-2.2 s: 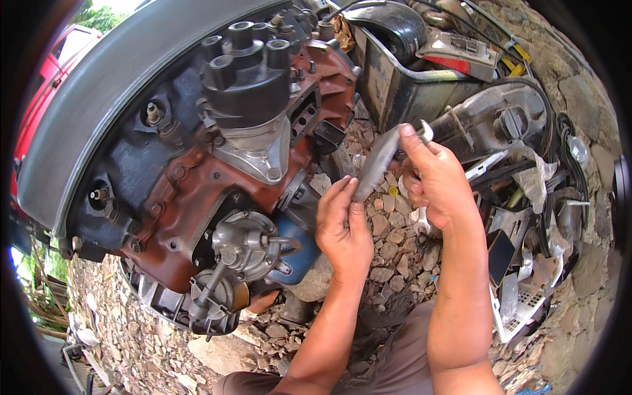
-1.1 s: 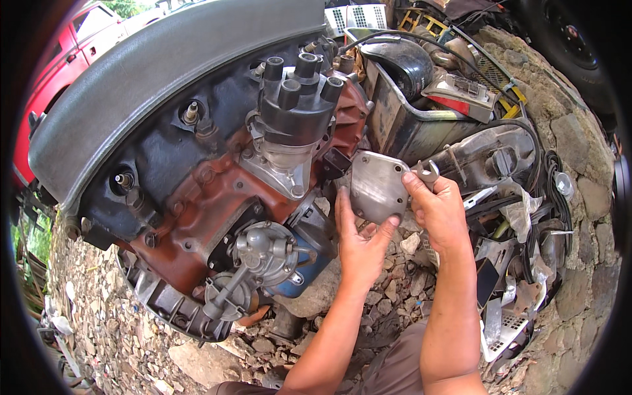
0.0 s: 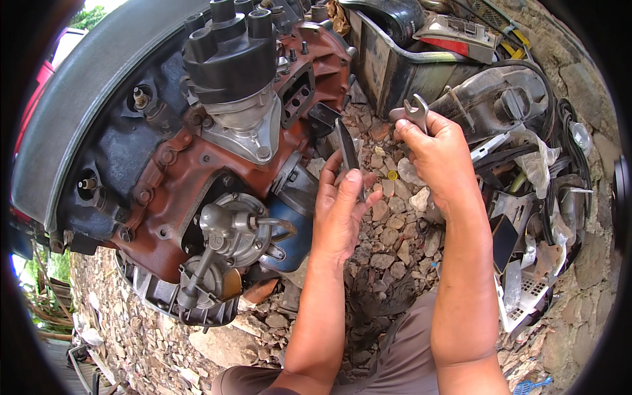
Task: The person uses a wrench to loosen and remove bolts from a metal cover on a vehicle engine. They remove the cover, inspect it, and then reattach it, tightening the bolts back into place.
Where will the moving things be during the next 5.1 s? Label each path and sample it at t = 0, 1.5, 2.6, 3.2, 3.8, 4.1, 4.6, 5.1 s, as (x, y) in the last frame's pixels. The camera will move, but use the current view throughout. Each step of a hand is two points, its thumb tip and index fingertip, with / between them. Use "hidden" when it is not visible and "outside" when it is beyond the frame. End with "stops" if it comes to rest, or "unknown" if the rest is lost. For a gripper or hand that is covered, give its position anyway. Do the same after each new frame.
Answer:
metal cover plate with black gasket: (349, 156) (356, 179) (347, 208) (340, 220) (331, 218) (331, 218) (331, 218) (337, 207)
silver open-end wrench: (423, 138) (386, 159) (329, 95) (344, 80) (337, 80) (331, 85) (333, 86) (398, 92)
short steel bolt: hidden hidden (368, 198) (357, 211) (347, 209) (348, 210) (349, 210) (357, 196)
left hand: (357, 170)/(347, 152) (335, 174)/(357, 169) (326, 210)/(343, 203) (320, 220)/(334, 213) (309, 219)/(323, 211) (310, 219)/(322, 213) (311, 220)/(324, 213) (323, 216)/(336, 202)
right hand: (401, 123)/(396, 126) (382, 164)/(384, 151) (342, 88)/(340, 92) (365, 73)/(363, 79) (359, 76)/(356, 79) (355, 75)/(353, 80) (356, 75)/(353, 80) (403, 38)/(393, 68)

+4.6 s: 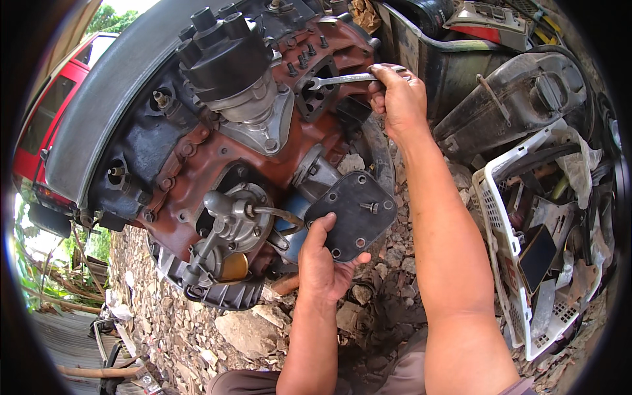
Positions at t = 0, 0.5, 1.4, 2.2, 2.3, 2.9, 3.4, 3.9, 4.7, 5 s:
metal cover plate with black gasket: (351, 214) (357, 203) (372, 162) (379, 139) (379, 138) (371, 141) (372, 132) (356, 128) (361, 117) (348, 91)
silver open-end wrench: (354, 78) (419, 80) (412, 144) (403, 148) (402, 148) (399, 145) (408, 174) (392, 170) (396, 129) (386, 119)
short steel bolt: (370, 206) (378, 192) hidden (377, 148) (375, 147) (366, 143) (365, 137) (352, 130) hidden hidden
left hand: (329, 214)/(345, 208) (340, 211)/(356, 198) (376, 187)/(379, 164) (379, 173)/(380, 146) (381, 174)/(383, 145) (374, 173)/(364, 146) (374, 169)/(364, 140) (352, 164)/(346, 136) (357, 154)/(349, 119) (347, 135)/(341, 85)
right hand: (377, 65)/(375, 71) (415, 21)/(411, 55) (397, 151)/(403, 136) (378, 154)/(378, 141) (377, 156)/(377, 141) (370, 145)/(371, 137) (376, 140)/(379, 139) (365, 133)/(367, 132) (370, 115)/(365, 112) (362, 97)/(356, 99)

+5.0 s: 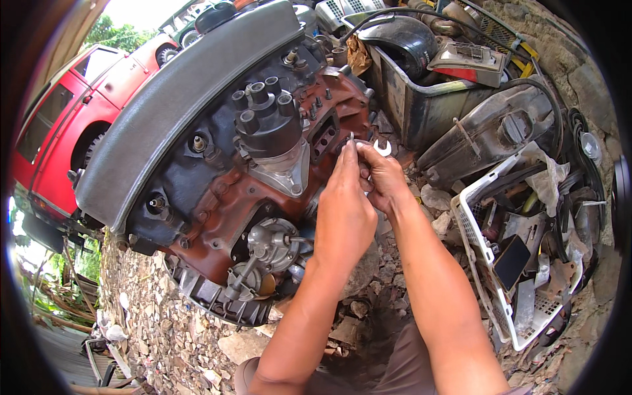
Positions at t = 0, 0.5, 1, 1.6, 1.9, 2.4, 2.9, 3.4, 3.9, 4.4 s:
metal cover plate with black gasket: (352, 143) (339, 151) (322, 157) (325, 159) (324, 161) (331, 168) (334, 166) (342, 169) (321, 148) (320, 151)
silver open-end wrench: (379, 163) (363, 170) (343, 161) (342, 157) (342, 156) (358, 164) (362, 157) (365, 148) (327, 139) (333, 136)
short steel bolt: hidden (344, 141) hidden hidden hidden (331, 150) (330, 149) hidden hidden hidden
left hand: (353, 182)/(349, 143) (347, 239)/(361, 205) (307, 315)/(317, 287) (303, 313)/(314, 287) (337, 279)/(341, 251) (350, 212)/(323, 199) (346, 191)/(335, 179) (338, 199)/(329, 181) (332, 314)/(340, 290) (310, 326)/(318, 304)
right hand: (360, 145)/(355, 147) (353, 139)/(350, 142) (320, 141)/(319, 144) (321, 149)/(320, 147) (321, 150)/(322, 151) (337, 152)/(336, 150) (337, 153)/(337, 147) (349, 159)/(341, 146) (327, 147)/(319, 132) (326, 146)/(321, 132)

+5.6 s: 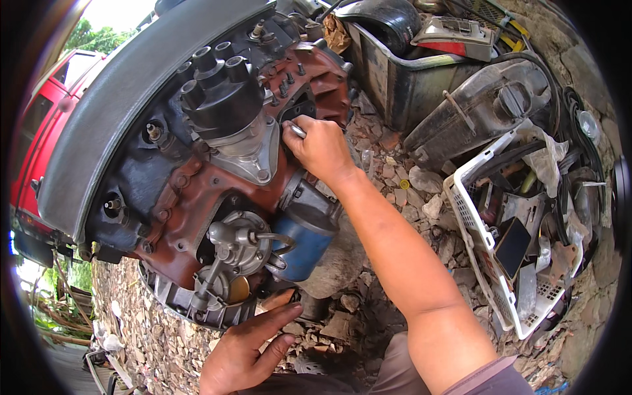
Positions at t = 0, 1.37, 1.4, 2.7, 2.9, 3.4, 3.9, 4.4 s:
metal cover plate with black gasket: (299, 114) (309, 132) (309, 132) hidden hidden hidden (292, 143) hidden
silver open-end wrench: (297, 131) (322, 115) (321, 117) hidden hidden (318, 133) (304, 134) (316, 118)
left hand: (292, 339)/(298, 310) (189, 324)/(184, 299) (189, 322)/(182, 298) (232, 278)/(223, 259) (229, 270)/(227, 255) (212, 272)/(218, 265) (204, 275)/(209, 269) (212, 267)/(218, 260)
right hand: (288, 127)/(297, 132) (298, 119)/(307, 126) (299, 120)/(308, 127) (316, 123)/(317, 116) (312, 125)/(306, 119) (299, 130)/(305, 132) (287, 129)/(297, 135) (295, 120)/(305, 132)

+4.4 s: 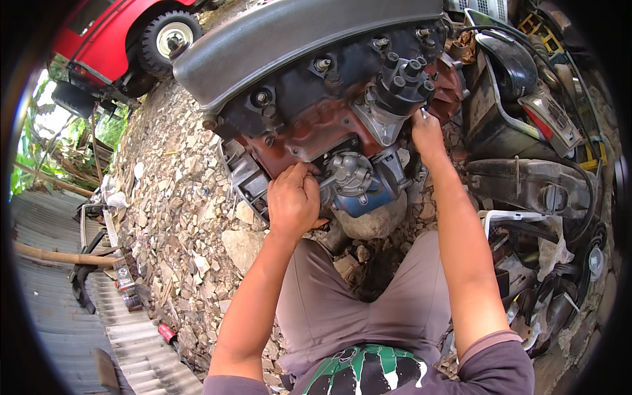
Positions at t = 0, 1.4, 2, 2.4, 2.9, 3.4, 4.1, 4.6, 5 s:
silver open-end wrench: (425, 115) (417, 117) (415, 110) (413, 112) (408, 122) (410, 136) (419, 115) (418, 116) (414, 118)
left hand: (309, 177)/(314, 174) (248, 21)/(235, 12) (263, 25)/(257, 5) (338, 150)/(338, 136) (362, 167)/(348, 137) (364, 169)/(351, 139) unknown
right hand: (411, 107)/(411, 117) (411, 112)/(415, 108) (405, 107)/(395, 119) (407, 113)/(413, 110) (407, 111)/(403, 121) (407, 110)/(402, 119) (406, 106)/(406, 116) stops

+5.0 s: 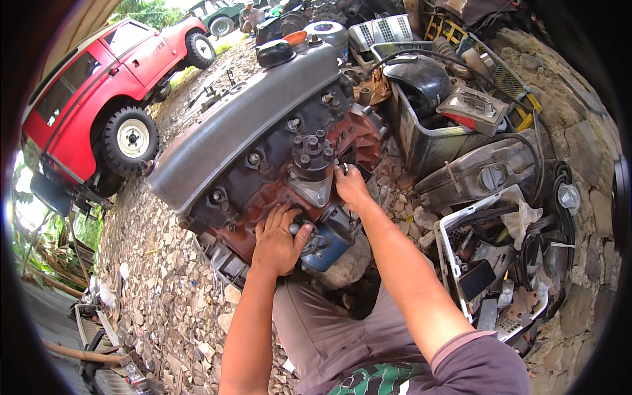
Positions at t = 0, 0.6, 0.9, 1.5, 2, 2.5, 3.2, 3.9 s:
silver open-end wrench: (345, 171) (358, 131) (363, 130) (370, 161) (364, 180) (371, 154) (370, 159) (368, 173)
right hand: (336, 165)/(339, 171) (349, 132)/(356, 127) (355, 127)/(360, 126) (357, 160)/(364, 159) (356, 155)/(359, 156) (357, 148)/(360, 146) (354, 147)/(356, 148) (358, 140)/(357, 150)

